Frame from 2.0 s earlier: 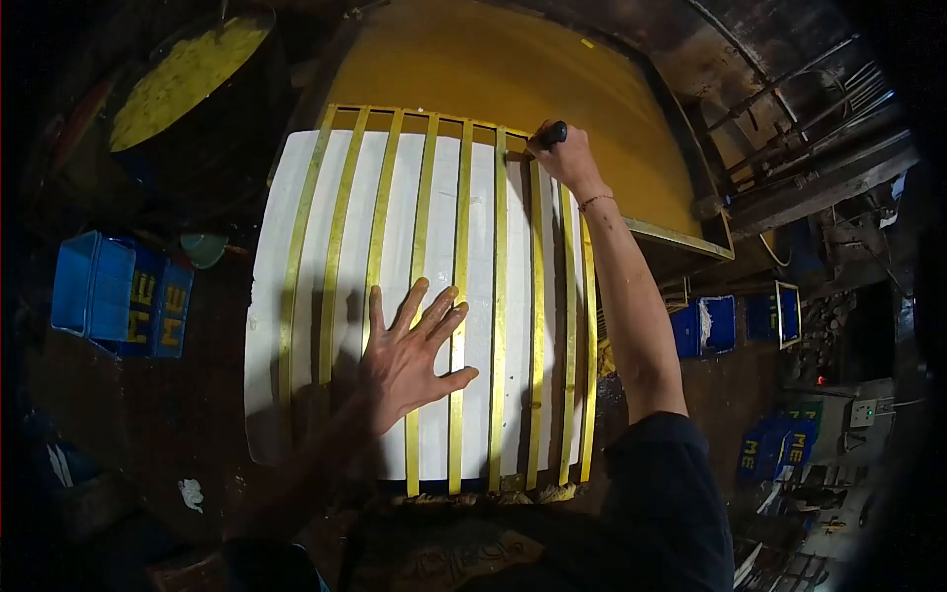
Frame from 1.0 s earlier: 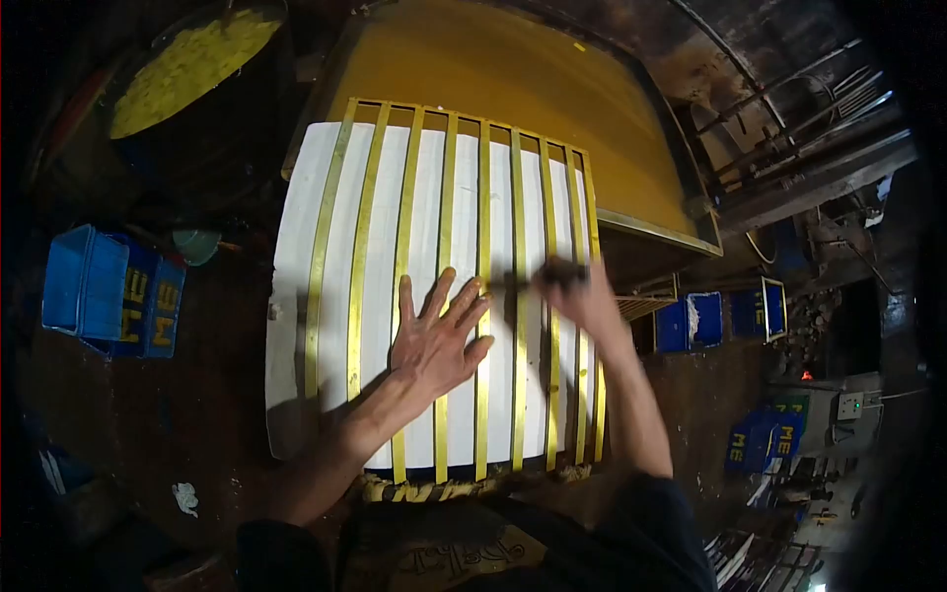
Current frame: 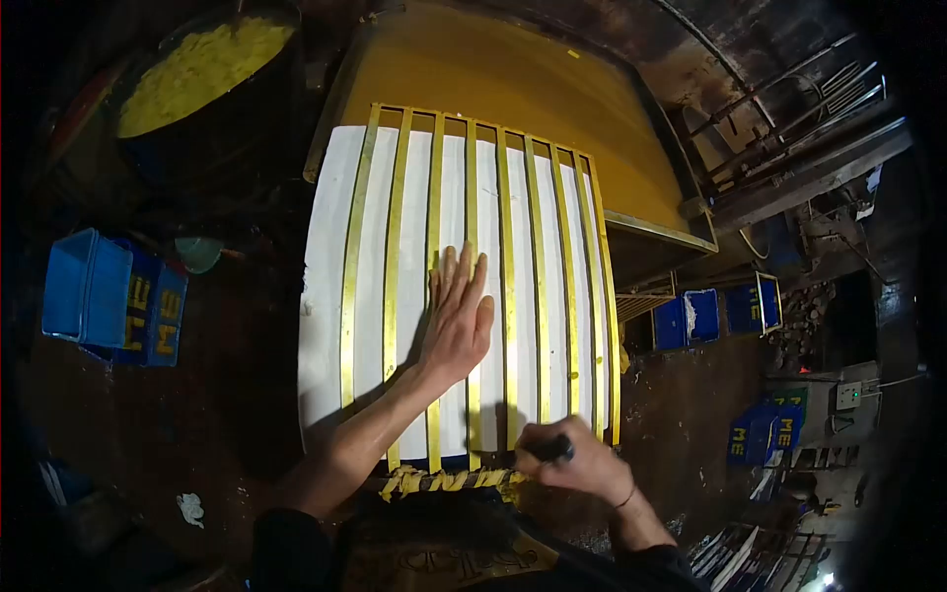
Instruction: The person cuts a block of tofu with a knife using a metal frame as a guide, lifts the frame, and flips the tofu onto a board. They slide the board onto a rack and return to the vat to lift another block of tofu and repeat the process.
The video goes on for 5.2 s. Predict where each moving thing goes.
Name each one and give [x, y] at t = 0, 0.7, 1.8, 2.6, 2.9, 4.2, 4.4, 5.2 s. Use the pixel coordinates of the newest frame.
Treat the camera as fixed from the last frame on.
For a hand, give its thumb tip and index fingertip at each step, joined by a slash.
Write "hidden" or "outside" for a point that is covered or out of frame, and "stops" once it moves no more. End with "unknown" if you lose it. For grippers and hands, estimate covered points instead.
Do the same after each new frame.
black-handled knife: [542, 450] [492, 382] [426, 212] [380, 199] [366, 110] [540, 128] [577, 80] [364, 484]
yellow slatted metal cutting frame: [500, 289] [500, 289] [500, 289] [500, 289] [500, 289] [475, 280] [485, 265] [330, 487]
left hand: [484, 300]/[482, 255] [356, 252]/[348, 212] [355, 258]/[347, 213] [356, 253]/[346, 212] [357, 262]/[339, 216] [447, 483]/[443, 464] [448, 487]/[451, 465] [403, 572]/[397, 570]
right hand: [525, 450]/[529, 447] [482, 391]/[485, 385] [395, 204]/[413, 210] [353, 190]/[373, 196] [344, 125]/[355, 118] [536, 131]/[535, 133] [572, 81]/[573, 84] [365, 499]/[364, 480]

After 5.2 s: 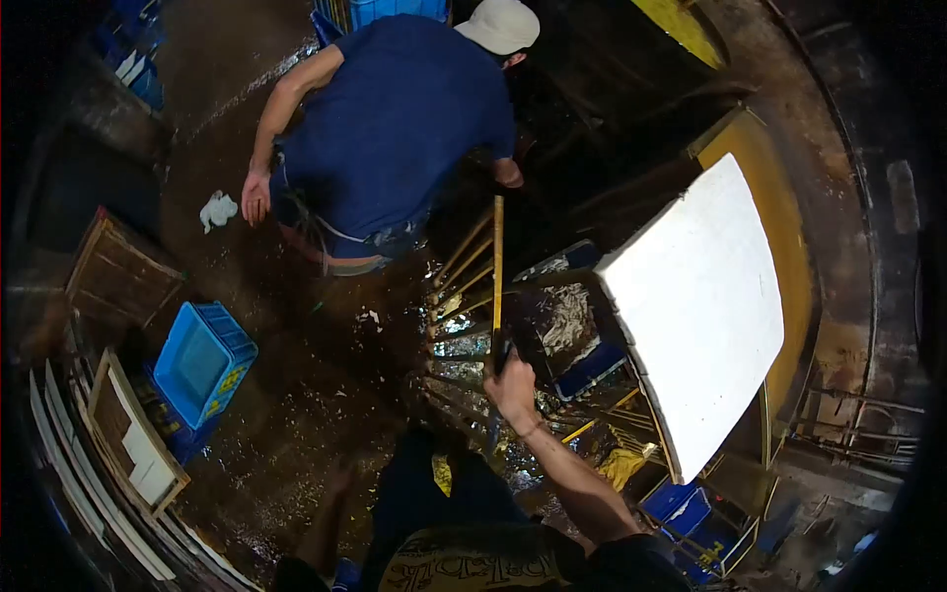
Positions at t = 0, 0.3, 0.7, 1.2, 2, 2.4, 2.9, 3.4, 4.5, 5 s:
black-handled knife: [500, 352] [490, 315] [537, 393] [654, 416] [822, 430] [804, 376] [793, 329] stops
yellow slatted metal cutting frame: [471, 323] [467, 318] [479, 354] stops
yellow slatted metal cutting frame: [592, 429] [592, 429] [592, 429] [600, 465] [817, 420] [810, 371] [787, 335] [765, 321] [735, 328] [724, 324]
left hand: [352, 453]/[343, 445] [349, 492]/[340, 483] [352, 486]/[342, 474] [376, 474]/[373, 460] [720, 493]/[714, 485] [722, 432]/[710, 415] [711, 428]/[701, 428] [699, 426]/[690, 425] [689, 479]/[680, 480] [689, 477]/[685, 474]
right hand: [485, 363]/[502, 349] [475, 315]/[491, 308] [528, 392]/[537, 388] [592, 440]/[593, 444] [823, 426]/[821, 418] [797, 378]/[798, 358] [787, 338]/[783, 326] stops

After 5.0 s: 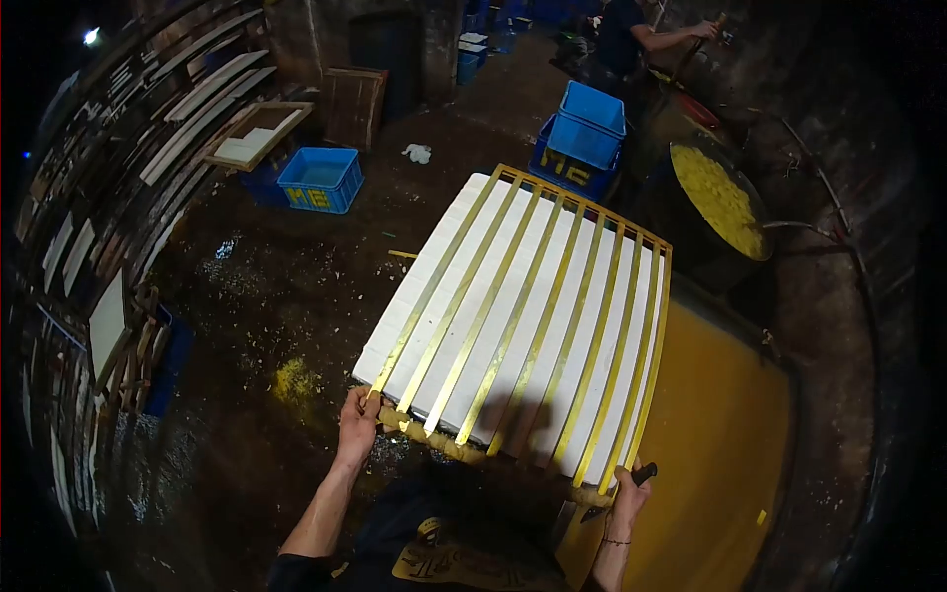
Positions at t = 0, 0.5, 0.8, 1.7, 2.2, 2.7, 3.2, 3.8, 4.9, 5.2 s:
black-handled knife: [641, 475] [643, 474] [641, 475] [571, 517] [688, 264] [659, 379] [677, 293] [608, 447] [609, 202] [575, 354]
left hand: [374, 390]/[376, 390] [376, 389]/[379, 391] [377, 387]/[381, 391] [521, 486]/[523, 476] [561, 360]/[564, 308] [555, 365]/[559, 306] [551, 362]/[557, 302] [560, 362]/[563, 306] [464, 242]/[466, 214] [456, 242]/[462, 215]
right hand: [619, 466]/[628, 448] [621, 467]/[628, 448] [620, 467]/[627, 449] [580, 505]/[569, 492] [683, 257]/[684, 256] [650, 373]/[653, 379] [674, 283]/[675, 285] [605, 432]/[606, 432] [599, 199]/[604, 201] [559, 346]/[564, 354]

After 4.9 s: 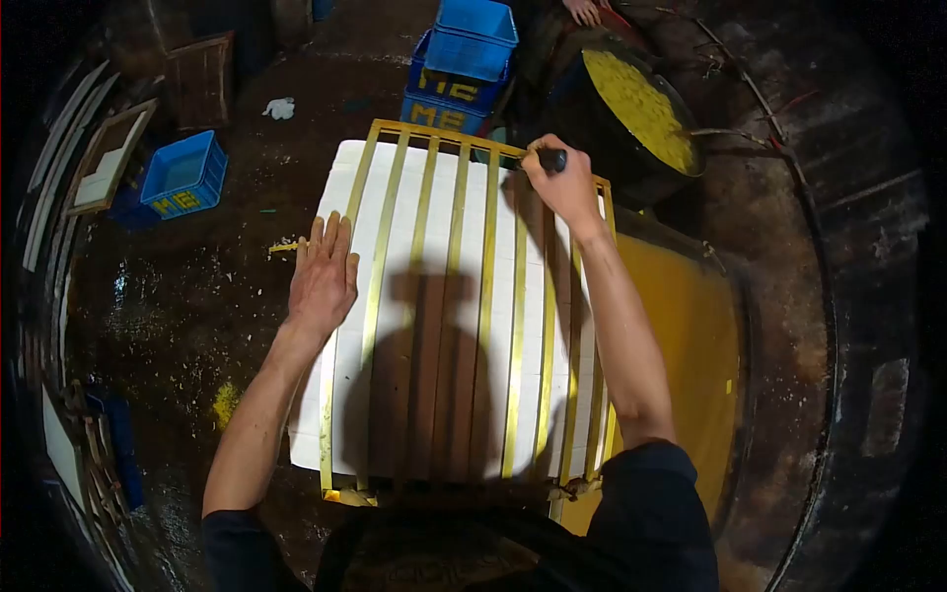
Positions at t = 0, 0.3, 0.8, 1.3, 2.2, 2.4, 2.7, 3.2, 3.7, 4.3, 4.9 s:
black-handled knife: [547, 160] [545, 391] [505, 151] [513, 325] [426, 136] [428, 136] [391, 494] [395, 127] [333, 361] [303, 301] [338, 579]
left hand: [355, 255]/[346, 214] [344, 256]/[342, 215] [345, 258]/[343, 218] [346, 257]/[344, 219] [347, 255]/[338, 217] [346, 256]/[339, 219] [346, 256]/[342, 218] [345, 258]/[338, 218] [346, 259]/[342, 219] [344, 358]/[298, 284] [298, 449]/[276, 378]
right hand: [533, 158]/[539, 158] [524, 389]/[530, 390] [490, 148]/[499, 148] [476, 320]/[480, 325] [407, 137]/[419, 139] [409, 137]/[424, 138] [383, 465]/[390, 462] [375, 131]/[391, 128] [306, 349]/[316, 357] [286, 302]/[308, 308] [322, 561]/[325, 552]

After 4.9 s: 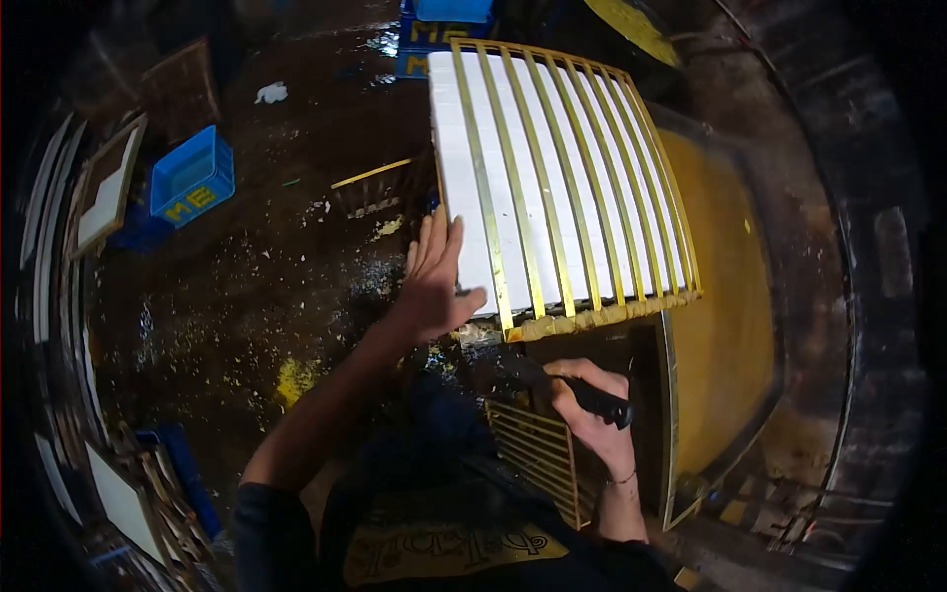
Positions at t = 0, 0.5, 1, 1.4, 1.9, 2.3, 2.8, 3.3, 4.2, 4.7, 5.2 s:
black-handled knife: [574, 389] [528, 372] hidden hidden hidden hidden hidden hidden hidden hidden hidden
yellow slatted metal cutting frame: [577, 181] [577, 181] [573, 173] [593, 226] [498, 420] [459, 394] hidden hidden [509, 314] stops
large white tofu slab: [550, 181] [550, 181] [550, 181] [550, 181] [550, 181] [550, 181] [550, 181] [550, 181] [619, 190] [657, 217] [677, 245]
yellow-stained wooden board: hidden hidden hidden hidden hidden hidden hidden hidden [618, 152] [669, 192] [680, 225]
small white tofu cube: hidden hidden hidden hidden hidden hidden [478, 303] [519, 290] [651, 254] [701, 285] [738, 294]
left hand: [479, 288]/[453, 214] [508, 238]/[507, 210] [510, 54]/[500, 42] [533, 27]/[550, 48] [437, 422]/[467, 399] [370, 292]/[393, 288] [379, 98]/[387, 91] [440, 46]/[447, 43] [540, 50]/[561, 64] [610, 89]/[622, 108] [560, 107]/[565, 88]
right hand: [552, 378]/[553, 363] [511, 348]/[514, 349] [582, 320]/[568, 314] [521, 440]/[524, 442] [502, 404]/[506, 401] [463, 386]/[461, 387] [487, 296]/[496, 313] [522, 291]/[527, 310] [597, 305]/[614, 304] [670, 307]/[678, 308] [733, 306]/[734, 305]

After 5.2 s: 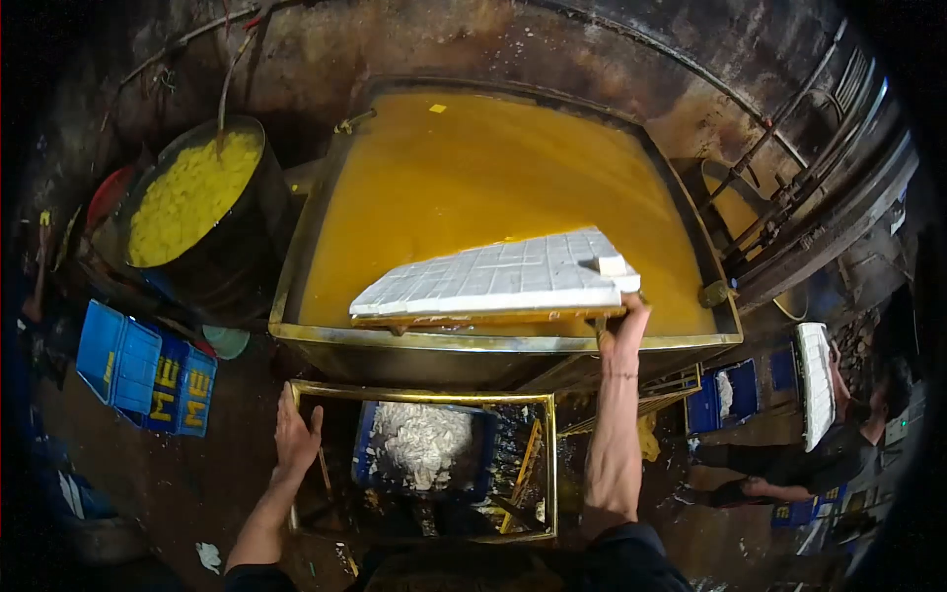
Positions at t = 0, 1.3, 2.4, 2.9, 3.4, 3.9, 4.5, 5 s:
yellow-stained wooden board: [500, 300] [422, 224] [453, 540] [440, 528] [378, 518] outside hidden hidden
left hand: [314, 402]/[284, 380] [315, 423]/[300, 407] [361, 571]/[410, 566] outside outside outside unknown
right hand: [624, 287]/[618, 275] [372, 160]/[384, 143] outside [599, 459]/[607, 469] [376, 347]/[388, 343] outside/[264, 588] unknown

